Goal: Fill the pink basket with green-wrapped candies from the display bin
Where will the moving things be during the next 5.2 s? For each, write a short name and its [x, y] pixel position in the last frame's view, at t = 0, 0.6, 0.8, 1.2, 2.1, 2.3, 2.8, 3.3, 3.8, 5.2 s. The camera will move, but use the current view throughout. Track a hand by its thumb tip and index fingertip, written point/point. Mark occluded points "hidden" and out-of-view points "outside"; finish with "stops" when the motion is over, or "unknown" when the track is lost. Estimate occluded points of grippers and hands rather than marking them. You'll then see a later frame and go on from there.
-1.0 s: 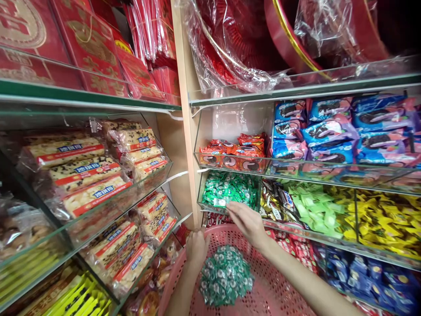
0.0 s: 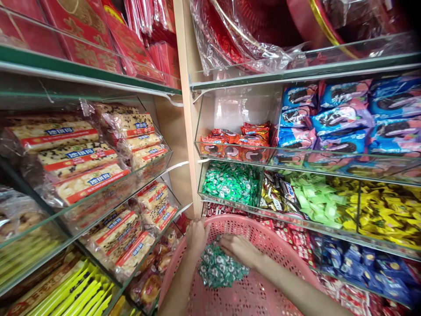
pink perforated plastic basket: [239, 273] [240, 273] [240, 272] [237, 266] [237, 265] [237, 266] [238, 269] [239, 273] [240, 273] [237, 266]
green-wrapped candy: hidden hidden hidden hidden hidden [233, 185] [221, 192] [224, 237] [225, 237] hidden
right hand: [222, 246]/[223, 249] [225, 251]/[224, 254] [227, 251]/[225, 253] [222, 211]/[223, 216] [231, 188]/[232, 189] [232, 185]/[233, 187] [224, 192]/[222, 192] [225, 243]/[225, 240] [228, 245]/[226, 240] [224, 188]/[229, 188]

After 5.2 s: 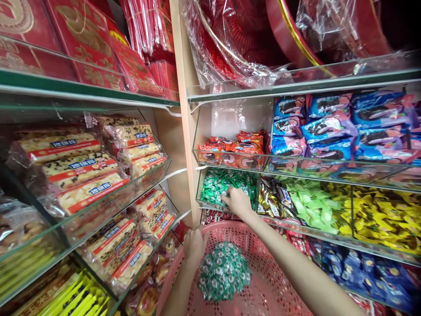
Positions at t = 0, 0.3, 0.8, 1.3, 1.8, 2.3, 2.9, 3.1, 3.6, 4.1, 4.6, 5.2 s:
pink perforated plastic basket: [237, 276] [237, 278] [238, 275] [239, 276] [240, 274] [237, 269] [241, 284] [241, 284] [240, 284] [238, 268] [234, 263] [238, 276]
green-wrapped candy: [223, 196] [210, 217] [219, 247] hidden hidden hidden hidden hidden hidden hidden hidden hidden
green-wrapped candy: hidden hidden hidden hidden hidden hidden [217, 210] [217, 241] [225, 247] hidden hidden hidden
right hand: [223, 194]/[227, 194] [213, 222]/[211, 217] [224, 252]/[224, 248] [224, 257]/[226, 256] [218, 255]/[223, 252] [223, 198]/[230, 198] [221, 206]/[224, 212] [217, 232]/[223, 238] [227, 239]/[228, 246] [227, 227]/[233, 240] [212, 197]/[221, 196] [218, 194]/[220, 198]

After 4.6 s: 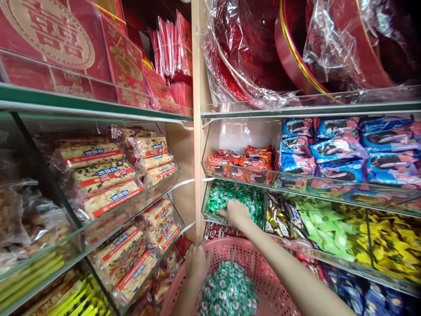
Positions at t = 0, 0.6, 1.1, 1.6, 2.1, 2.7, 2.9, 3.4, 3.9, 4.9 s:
pink perforated plastic basket: [239, 284] [244, 301] [248, 306] [249, 307] [248, 302] [244, 282] [243, 285] [244, 292] [249, 303] [248, 298]
green-wrapped candy: hidden [229, 204] [218, 269] hidden hidden hidden hidden hidden hidden hidden
green-wrapped candy: hidden hidden hidden hidden hidden hidden [242, 205] [238, 215] [227, 263] hidden
right hand: [219, 209]/[228, 209] [225, 207]/[227, 211] [222, 267]/[223, 273] [217, 272]/[217, 274] [222, 265]/[218, 263] [246, 214]/[242, 210] [248, 214]/[242, 206] [241, 215]/[238, 218] [231, 266]/[226, 266] [218, 270]/[216, 272]

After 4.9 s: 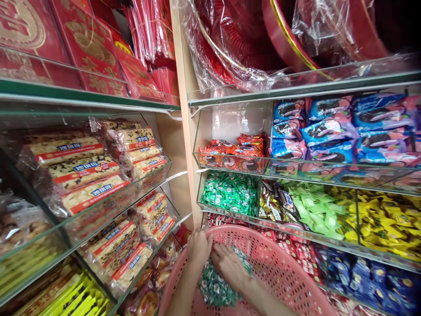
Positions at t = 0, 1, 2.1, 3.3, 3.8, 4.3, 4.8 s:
pink perforated plastic basket: [243, 279] [238, 272] [242, 286] [244, 286] [241, 284] [239, 278] [243, 288]
green-wrapped candy: hidden hidden [220, 234] [224, 247] hidden hidden hidden
right hand: [215, 256]/[213, 258] [225, 197]/[231, 198] [226, 236]/[223, 239] [228, 244]/[228, 247] [220, 211]/[220, 217] [217, 200]/[219, 196] [221, 196]/[221, 199]

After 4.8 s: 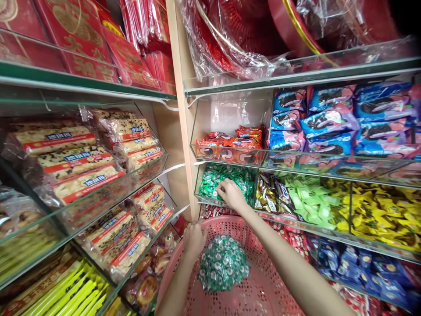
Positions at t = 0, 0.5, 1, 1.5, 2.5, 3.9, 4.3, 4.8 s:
green-wrapped candy: [216, 191] [211, 203] [216, 237] [210, 242] hidden hidden hidden hidden
green-wrapped candy: hidden hidden hidden hidden hidden [217, 208] [210, 244] hidden
right hand: [218, 189]/[218, 191] [218, 199]/[217, 204] [221, 233]/[221, 237] [211, 237]/[215, 246] [216, 243]/[217, 248] [220, 212]/[218, 212] [215, 252]/[214, 257] [214, 254]/[214, 260]

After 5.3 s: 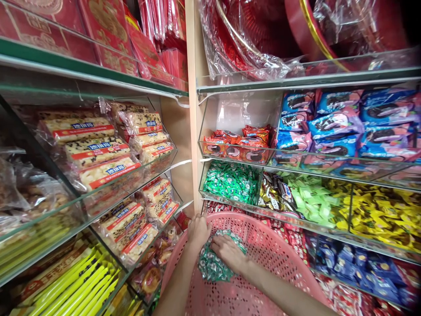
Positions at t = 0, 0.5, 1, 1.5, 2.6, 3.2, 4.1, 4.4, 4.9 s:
green-wrapped candy: hidden hidden hidden [240, 182] [216, 236] hidden hidden hidden hidden
green-wrapped candy: hidden hidden hidden hidden hidden hidden [233, 180] [227, 186] [224, 227]
right hand: [214, 247]/[216, 252] [225, 199]/[226, 202] [233, 192]/[237, 191] [240, 186]/[239, 188] [220, 233]/[219, 237] [221, 200]/[223, 207] [237, 190]/[234, 188] [230, 190]/[228, 189] [231, 227]/[226, 228]

